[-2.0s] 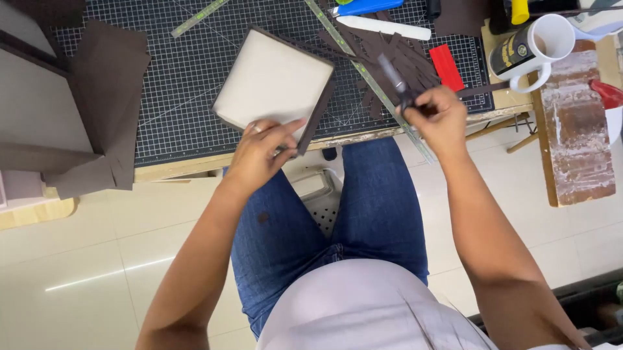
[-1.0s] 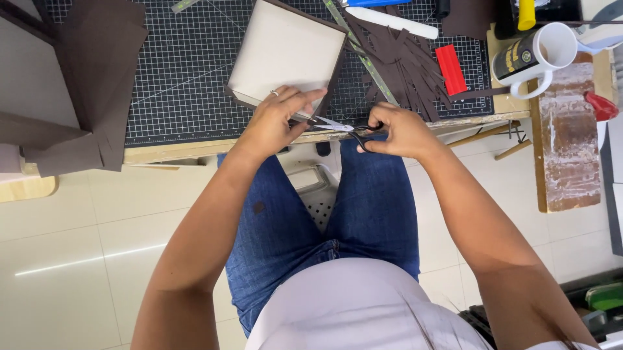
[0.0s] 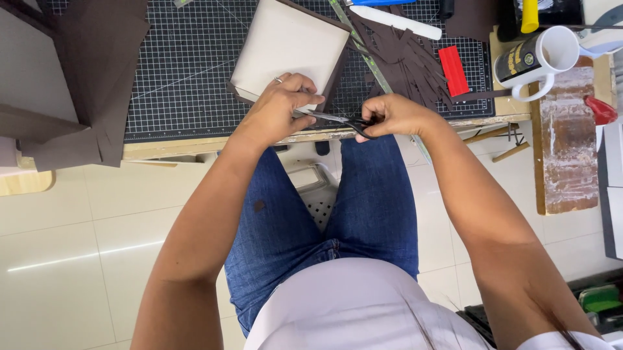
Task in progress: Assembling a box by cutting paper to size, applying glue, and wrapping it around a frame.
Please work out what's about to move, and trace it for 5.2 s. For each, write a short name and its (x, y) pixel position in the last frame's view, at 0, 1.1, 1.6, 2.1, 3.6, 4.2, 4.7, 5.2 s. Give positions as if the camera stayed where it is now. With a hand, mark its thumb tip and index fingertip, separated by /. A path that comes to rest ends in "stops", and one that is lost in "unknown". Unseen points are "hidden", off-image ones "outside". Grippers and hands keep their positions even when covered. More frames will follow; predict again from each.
cardboard box wrapped in brown paper: (291, 56) (294, 59) (292, 56) (276, 36) (294, 59) (318, 90) stops
black-handled scissors: (345, 121) (337, 130) (326, 121) (313, 99) (364, 95) (375, 112) stops
left hand: (313, 121)/(321, 103) (293, 118)/(296, 78) (291, 110)/(296, 67) (274, 86)/(275, 48) (294, 121)/(279, 72) (301, 140)/(327, 90) (301, 142)/(337, 89) (299, 141)/(330, 88)
right hand: (363, 139)/(364, 132) (345, 151)/(360, 133) (332, 136)/(349, 123) (312, 117)/(338, 102) (362, 130)/(383, 116) (377, 146)/(402, 123) (376, 144)/(400, 120) (375, 131)/(389, 124)

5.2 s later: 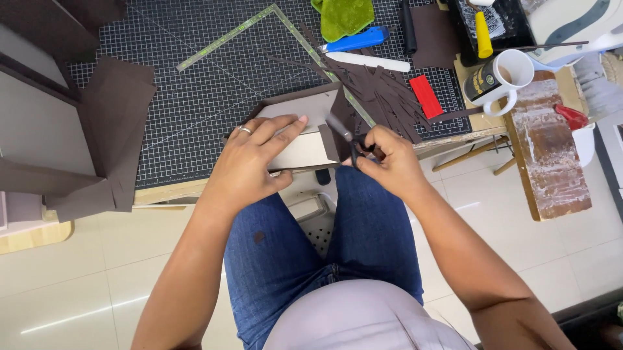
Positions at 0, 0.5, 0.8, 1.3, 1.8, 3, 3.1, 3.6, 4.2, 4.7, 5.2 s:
cardboard box wrapped in brown paper: (297, 128) (284, 133) (276, 123) (278, 128) (276, 133) (275, 145) (266, 142) (268, 127) (268, 127) (270, 131) (272, 134)
black-handled scissors: (349, 138) (343, 119) (362, 134) (342, 161) (336, 151) (330, 147) (309, 170) (347, 140) (336, 137) (330, 129) (345, 129)
left hand: (285, 172)/(305, 125) (298, 175)/(313, 148) (315, 137)/(324, 120) (334, 122)/(329, 123) (330, 117)/(324, 120) (261, 102)/(261, 102) (280, 98)/(279, 97) (321, 122)/(316, 102) (320, 112)/(318, 111) (319, 110)/(318, 112) (327, 121)/(324, 119)
right hand: (354, 157)/(365, 149) (330, 132)/(340, 134) (353, 150)/(364, 153) (334, 180)/(348, 180) (328, 168)/(345, 161) (312, 168)/(319, 166) (297, 194)/(310, 189) (340, 161)/(356, 166) (333, 157)/(352, 153) (330, 152)/(347, 146) (337, 148)/(351, 151)

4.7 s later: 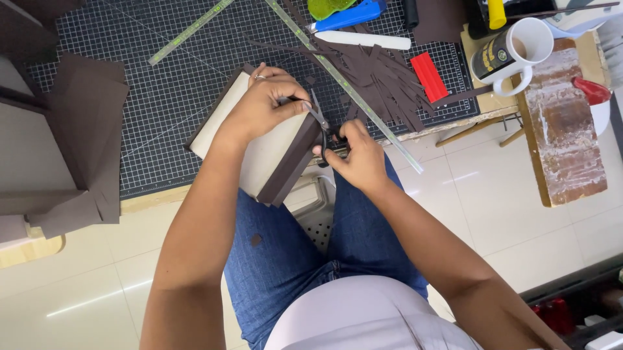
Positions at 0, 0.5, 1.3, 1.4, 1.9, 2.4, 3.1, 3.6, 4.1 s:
cardboard box wrapped in brown paper: (255, 133) (258, 135) (242, 143) (243, 148) (240, 154) (237, 155) (230, 141) (236, 150) (234, 152)
black-handled scissors: (323, 124) (339, 122) (321, 163) (316, 164) (306, 159) (306, 167) (325, 142) (307, 137) (304, 136)
left hand: (309, 106)/(307, 109) (319, 117)/(315, 114) (270, 161)/(269, 159) (265, 162)/(266, 161) (264, 163)/(267, 162) (267, 174)/(269, 172) (271, 105)/(274, 88) (281, 109)/(276, 115) (283, 113)/(283, 116)
right hand: (324, 151)/(342, 142) (332, 144)/(347, 146) (328, 188)/(343, 169) (322, 189)/(337, 171) (315, 183)/(330, 160) (310, 186)/(329, 175) (324, 164)/(348, 164) (305, 163)/(332, 153) (312, 161)/(323, 153)

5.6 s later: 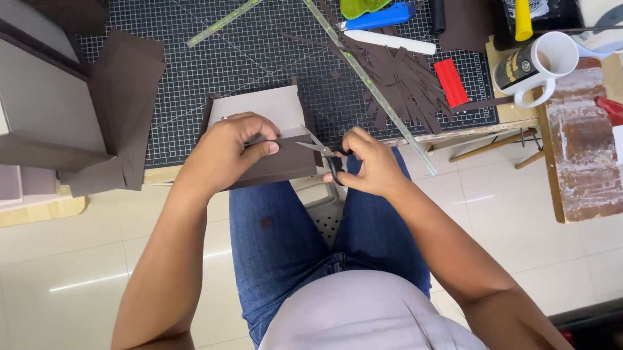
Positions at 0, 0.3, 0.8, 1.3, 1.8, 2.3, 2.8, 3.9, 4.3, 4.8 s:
cardboard box wrapped in brown paper: (261, 134) (259, 135) (258, 136) (249, 129) (245, 130) (246, 131) (245, 133) (241, 140) (234, 127) (228, 114)
black-handled scissors: (325, 151) (321, 147) (321, 152) (353, 135) (334, 116) (330, 110) (338, 105) (310, 127) (323, 124) (325, 146)
left hand: (277, 145)/(276, 145) (274, 145)/(275, 144) (276, 150)/(275, 149) (247, 184)/(243, 165) (300, 116)/(298, 75) (298, 114)/(299, 77) (299, 112)/(290, 85) (268, 140)/(264, 145) (264, 156)/(260, 154) (258, 146)/(255, 145)
right hand: (329, 175)/(345, 157) (321, 171)/(343, 153) (321, 169)/(341, 163) (351, 157)/(368, 157) (347, 137)/(358, 127) (347, 128)/(356, 123) (344, 128)/(355, 126) (314, 150)/(328, 139) (322, 147)/(337, 145) (331, 170)/(345, 155)

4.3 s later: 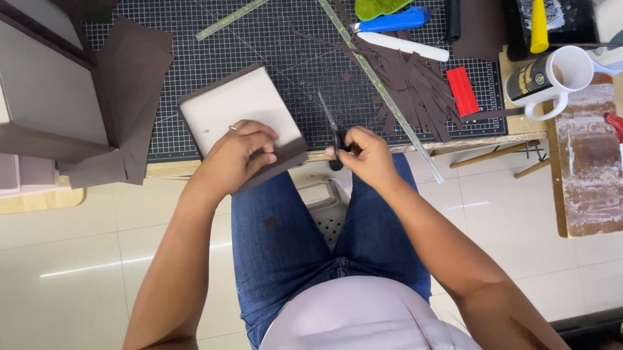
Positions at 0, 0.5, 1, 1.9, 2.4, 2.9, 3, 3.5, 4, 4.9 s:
cardboard box wrapped in brown paper: (243, 126) (237, 112) (243, 126) (245, 127) (247, 124) (285, 129) (288, 124) (289, 125) (274, 95) (301, 125)
black-handled scissors: (334, 127) (334, 151) (313, 150) (310, 147) (323, 138) (429, 93) (432, 90) (430, 85) (432, 94) (432, 94)
left hand: (274, 158)/(270, 155) (267, 147)/(264, 146) (266, 144)/(265, 145) (270, 144)/(269, 144) (273, 144)/(270, 144) (334, 141)/(333, 127) (297, 126)/(291, 106) (230, 156)/(219, 143) (226, 148)/(195, 127) (272, 189)/(249, 171)
right hand: (331, 151)/(347, 149) (340, 175)/(355, 161) (320, 173)/(339, 156) (312, 171)/(334, 154) (316, 158)/(335, 155) (430, 111)/(430, 108) (438, 106)/(430, 106) (423, 100)/(417, 95) (328, 101)/(333, 79) (293, 102)/(289, 64)

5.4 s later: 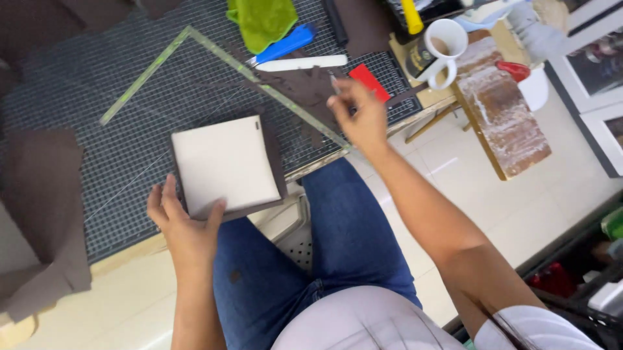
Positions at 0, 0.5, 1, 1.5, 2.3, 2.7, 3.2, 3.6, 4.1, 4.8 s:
cardboard box wrapped in brown paper: (227, 165) (237, 158) (238, 160) (240, 163) (242, 162) (243, 162) (244, 167) (242, 168) (240, 165) (244, 170)
thin dark glue brush: (465, 8) (465, 8) (465, 14) outside outside outside outside outside (364, 18) (309, 126)
left hand: (221, 204)/(166, 176) (275, 174)/(255, 132) (300, 161)/(287, 120) (263, 151)/(238, 112) (282, 133)/(250, 97) (282, 134)/(249, 97) (281, 133)/(247, 102) (282, 132)/(254, 96) (277, 128)/(246, 88) (279, 134)/(243, 88)
right hand: (331, 99)/(335, 84) outside outside/(469, 5) outside outside outside outside outside (376, 5)/(373, 12) (303, 121)/(290, 120)

